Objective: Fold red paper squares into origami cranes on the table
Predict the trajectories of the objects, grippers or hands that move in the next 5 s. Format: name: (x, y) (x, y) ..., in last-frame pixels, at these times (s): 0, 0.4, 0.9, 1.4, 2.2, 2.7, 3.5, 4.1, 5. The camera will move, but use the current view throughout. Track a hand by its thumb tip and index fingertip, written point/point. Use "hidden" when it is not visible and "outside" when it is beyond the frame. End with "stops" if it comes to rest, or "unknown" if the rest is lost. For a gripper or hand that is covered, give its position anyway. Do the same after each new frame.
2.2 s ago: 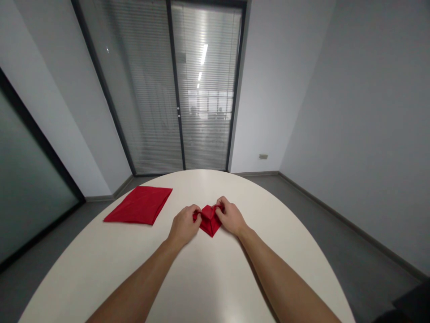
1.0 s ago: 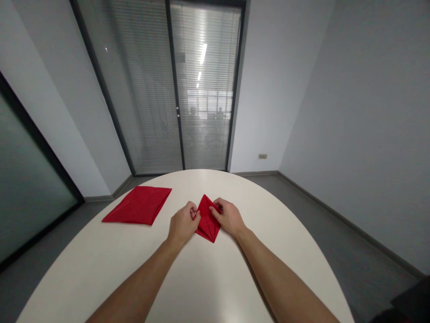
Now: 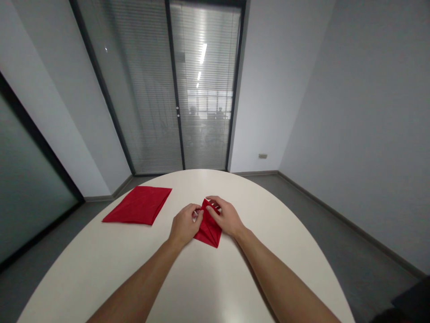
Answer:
folded red origami paper: (209, 225) (212, 228) (212, 228) (212, 229) (213, 231) (215, 233) (209, 232) (209, 240) (208, 223)
right hand: (210, 207)/(206, 200) (212, 205)/(206, 204) (213, 204)/(209, 203) (211, 204)/(209, 199) (210, 208)/(207, 201) (209, 209)/(205, 205) (207, 212)/(204, 208) (205, 214)/(205, 213) (212, 213)/(210, 199)

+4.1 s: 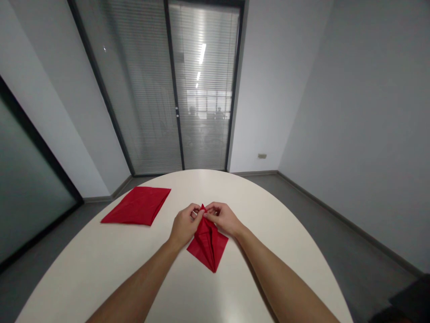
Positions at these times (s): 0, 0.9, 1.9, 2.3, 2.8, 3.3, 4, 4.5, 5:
folded red origami paper: (208, 240) (207, 223) (208, 214) (205, 211) (202, 210) (202, 209) (205, 210) (205, 209) (201, 209)
left hand: (202, 211)/(203, 212) (200, 214)/(202, 211) (203, 221)/(211, 217) (205, 220)/(208, 216) (204, 222)/(204, 212) (204, 221)/(205, 213) (199, 214)/(202, 215) (197, 210)/(199, 209) (192, 203)/(191, 201)
right hand: (203, 215)/(203, 213) (211, 213)/(209, 199) (213, 213)/(209, 206) (212, 216)/(207, 207) (211, 223)/(203, 210) (211, 219)/(204, 214) (212, 214)/(205, 213) (212, 210)/(209, 208) (214, 200)/(216, 200)

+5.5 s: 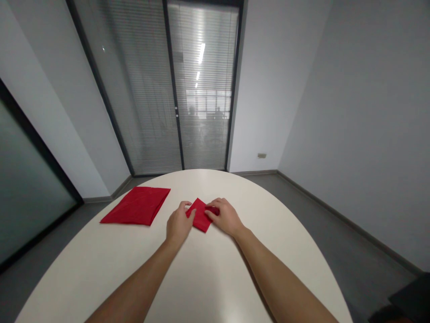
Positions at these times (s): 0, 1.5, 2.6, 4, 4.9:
left hand: (193, 209)/(191, 206) (203, 219)/(203, 217) (201, 219)/(208, 217) (199, 223)/(207, 215) (200, 224)/(208, 213)
right hand: (208, 211)/(206, 208) (210, 211)/(210, 216) (214, 210)/(210, 206) (212, 213)/(204, 210) (213, 212)/(205, 210)

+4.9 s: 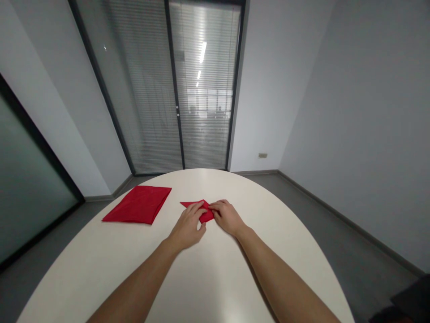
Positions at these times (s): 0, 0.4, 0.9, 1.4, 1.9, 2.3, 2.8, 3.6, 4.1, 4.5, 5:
left hand: (202, 223)/(209, 212) (205, 220)/(208, 210) (205, 215)/(205, 213) (198, 212)/(201, 209) (197, 215)/(204, 211) (200, 215)/(203, 210) (203, 218)/(204, 210) (205, 221)/(205, 208) (204, 221)/(203, 208) (206, 224)/(205, 208) (205, 220)/(204, 206)
right hand: (214, 211)/(206, 209) (212, 214)/(204, 213) (210, 218)/(206, 214) (212, 212)/(208, 210) (213, 213)/(207, 211) (210, 217)/(205, 215) (211, 215)/(204, 214) (210, 218)/(204, 208) (211, 227)/(203, 209) (212, 216)/(203, 207) (209, 217)/(207, 199)

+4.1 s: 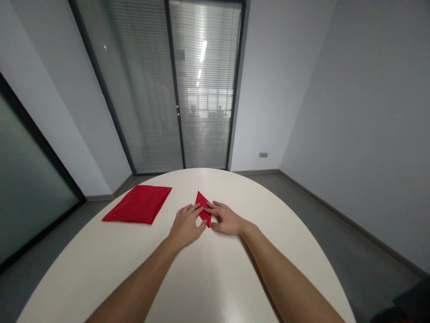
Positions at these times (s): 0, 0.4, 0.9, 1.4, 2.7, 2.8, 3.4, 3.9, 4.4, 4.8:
left hand: (204, 221)/(204, 208) (207, 224)/(205, 207) (205, 220)/(204, 206) (205, 221)/(204, 206) (202, 216)/(202, 205) (200, 214)/(201, 203) (199, 208)/(197, 199) (200, 207)/(197, 203) (198, 209)/(195, 212) (196, 210)/(195, 212)
right hand: (211, 227)/(203, 208) (212, 216)/(204, 206) (210, 217)/(207, 198) (209, 213)/(208, 206) (213, 211)/(209, 212) (213, 210)/(210, 211) (215, 206)/(214, 207) (216, 205)/(215, 206) (215, 206)/(214, 204) (213, 207)/(215, 207)

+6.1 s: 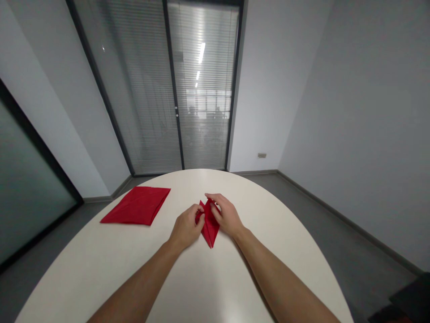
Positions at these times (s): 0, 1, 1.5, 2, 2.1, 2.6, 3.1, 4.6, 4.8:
folded red origami paper: (210, 223) (213, 220) (210, 218) (207, 217) (207, 217) (209, 219) (203, 226) (199, 221) (197, 226)
left hand: (202, 215)/(204, 212) (202, 215)/(205, 219) (199, 211)/(201, 214) (195, 214)/(197, 212) (195, 215)/(198, 214) (198, 212)/(197, 204) (198, 207)/(199, 209) (189, 203)/(188, 203) (187, 205)/(186, 202)
right hand: (214, 206)/(205, 196) (215, 202)/(210, 200) (216, 199)/(214, 194) (212, 207)/(210, 196) (212, 206)/(211, 197) (211, 209)/(208, 208) (206, 214)/(205, 214) (207, 222)/(201, 213) (202, 225)/(199, 216)

